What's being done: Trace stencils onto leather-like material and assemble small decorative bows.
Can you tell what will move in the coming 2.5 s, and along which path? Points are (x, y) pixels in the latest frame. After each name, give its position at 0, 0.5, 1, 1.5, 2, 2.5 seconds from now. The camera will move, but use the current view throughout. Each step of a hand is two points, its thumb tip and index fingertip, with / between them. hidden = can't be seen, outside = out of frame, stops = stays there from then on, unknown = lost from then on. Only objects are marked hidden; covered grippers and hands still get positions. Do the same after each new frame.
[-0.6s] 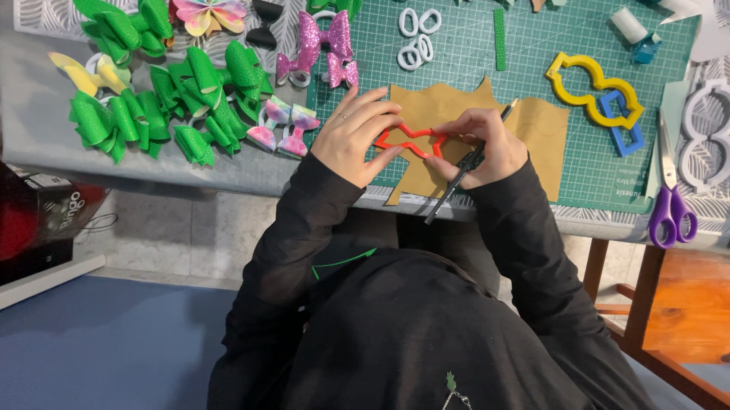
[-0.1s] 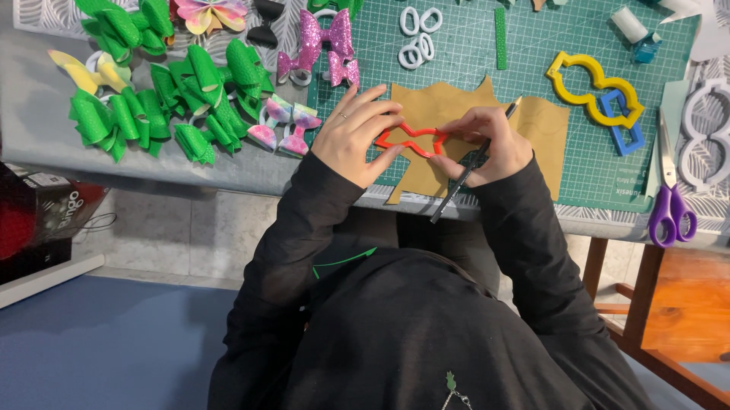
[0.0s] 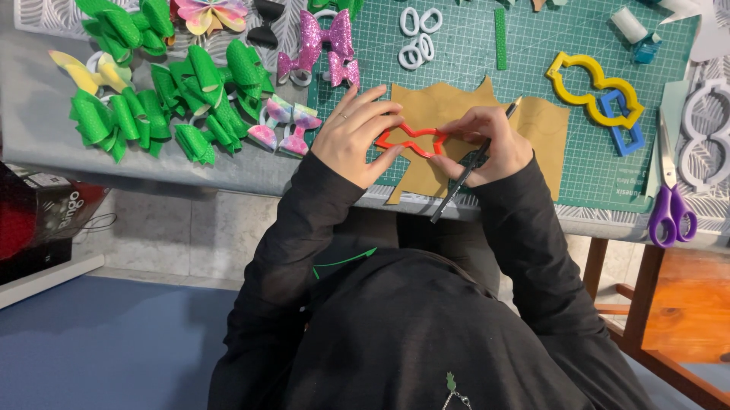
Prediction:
black pencil: (474, 161) (477, 157) (477, 158) (478, 157) (553, 154) (525, 129)
right hand: (431, 160)/(468, 122) (434, 154)/(470, 115) (435, 155)/(471, 118) (435, 155)/(472, 119) (529, 115)/(505, 119) (455, 129)/(485, 122)

